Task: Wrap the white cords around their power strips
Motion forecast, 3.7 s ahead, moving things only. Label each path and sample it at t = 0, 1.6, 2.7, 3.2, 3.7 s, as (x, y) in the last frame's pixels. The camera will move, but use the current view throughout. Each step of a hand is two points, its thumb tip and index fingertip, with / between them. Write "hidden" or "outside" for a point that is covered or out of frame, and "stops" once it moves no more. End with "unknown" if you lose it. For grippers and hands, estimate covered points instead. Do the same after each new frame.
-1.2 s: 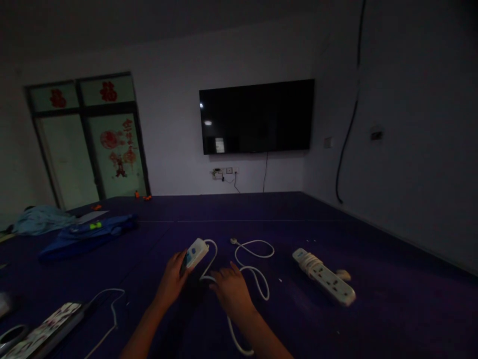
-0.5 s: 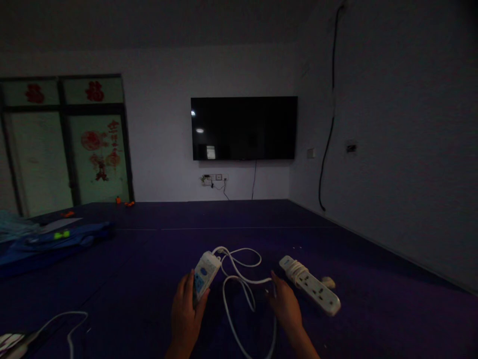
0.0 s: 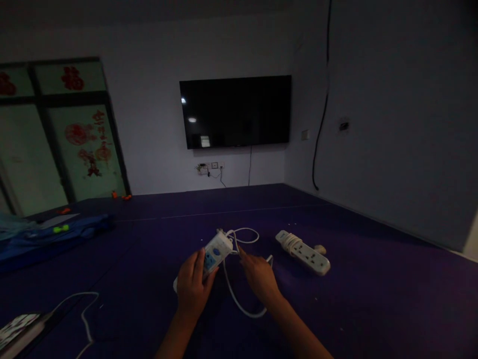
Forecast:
white power strip with blue sockets and cord: (205, 262) (234, 283) (205, 268) (199, 266) (177, 266)
left hand: (212, 270)/(203, 250) (240, 302)/(237, 269) (211, 269)/(204, 252) (209, 268)/(205, 251) (185, 263)/(186, 247)
right hand: (244, 263)/(236, 251) (244, 262)/(244, 268) (233, 274)/(227, 273) (237, 277)/(227, 274) (257, 275)/(250, 277)

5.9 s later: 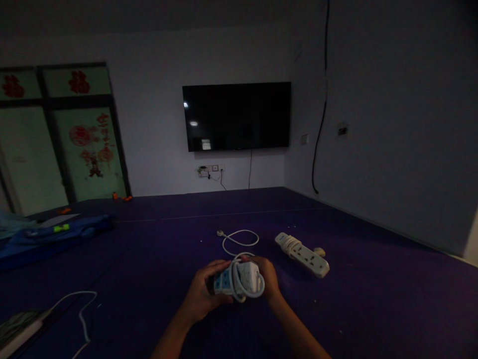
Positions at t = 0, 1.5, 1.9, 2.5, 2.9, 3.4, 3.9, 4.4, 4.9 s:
white power strip with blue sockets and cord: (228, 282) (229, 275) (226, 270) (213, 263) (207, 268) (207, 268) (205, 267) (199, 267) (211, 278)
left hand: (234, 303)/(232, 264) (235, 288)/(232, 260) (230, 277)/(223, 255) (220, 268)/(210, 252) (216, 269)/(208, 251) (215, 272)/(214, 252) (211, 271)/(214, 250) (209, 269)/(209, 246) (212, 288)/(232, 259)
right hand: (243, 258)/(242, 270) (237, 267)/(227, 257) (239, 275)/(225, 267) (232, 269)/(229, 273) (232, 274)/(225, 273) (232, 275)/(223, 266) (239, 274)/(226, 263) (232, 270)/(229, 271) (229, 280)/(224, 279)

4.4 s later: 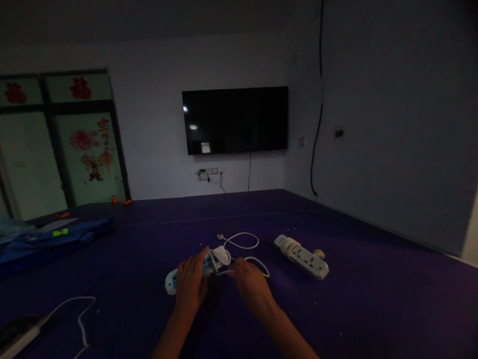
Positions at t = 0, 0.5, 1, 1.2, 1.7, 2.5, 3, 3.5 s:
white power strip with blue sockets and cord: (198, 270) (210, 282) (228, 296) (232, 298) (221, 281) (215, 278) (215, 271) (218, 275)
left hand: (208, 272)/(208, 250) (211, 292)/(231, 262) (219, 309)/(232, 266) (234, 321)/(232, 264) (220, 281)/(209, 249) (217, 266)/(208, 257) (220, 273)/(210, 259) (224, 280)/(219, 262)
right hand: (231, 273)/(228, 275) (227, 284)/(223, 283) (235, 279)/(236, 270) (238, 278)/(239, 273) (235, 262)/(233, 269) (231, 269)/(225, 269) (226, 269)/(222, 268) (228, 268)/(228, 279)

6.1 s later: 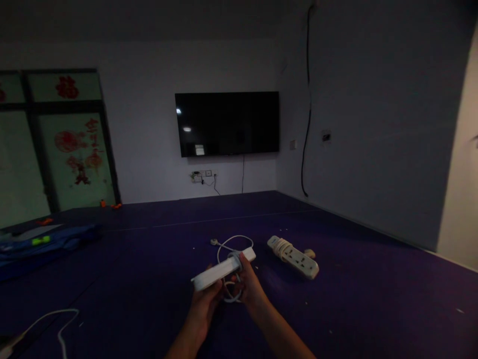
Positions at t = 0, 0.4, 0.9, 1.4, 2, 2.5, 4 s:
white power strip with blue sockets and cord: (223, 269) (216, 277) (215, 275) (212, 273) (209, 270) (211, 272) (219, 281)
left hand: (221, 280)/(215, 268) (208, 273)/(214, 275) (211, 276)/(211, 274) (210, 275)/(206, 270) (210, 274)/(203, 266) (217, 278)/(208, 268) (233, 303)/(211, 265)

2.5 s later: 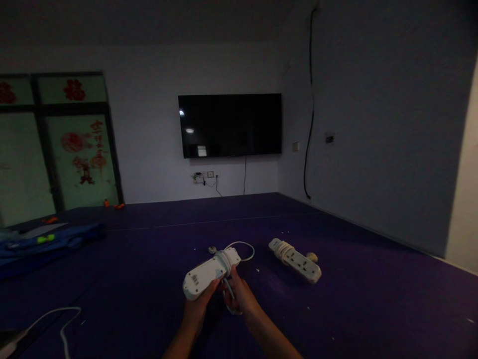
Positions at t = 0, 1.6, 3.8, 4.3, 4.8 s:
white power strip with blue sockets and cord: (211, 273) (219, 282) (228, 282) (223, 271) (218, 269)
left hand: (217, 279)/(208, 269) (233, 305)/(212, 266) (229, 294)/(220, 262) (213, 276)/(219, 277) (215, 278)/(211, 279)

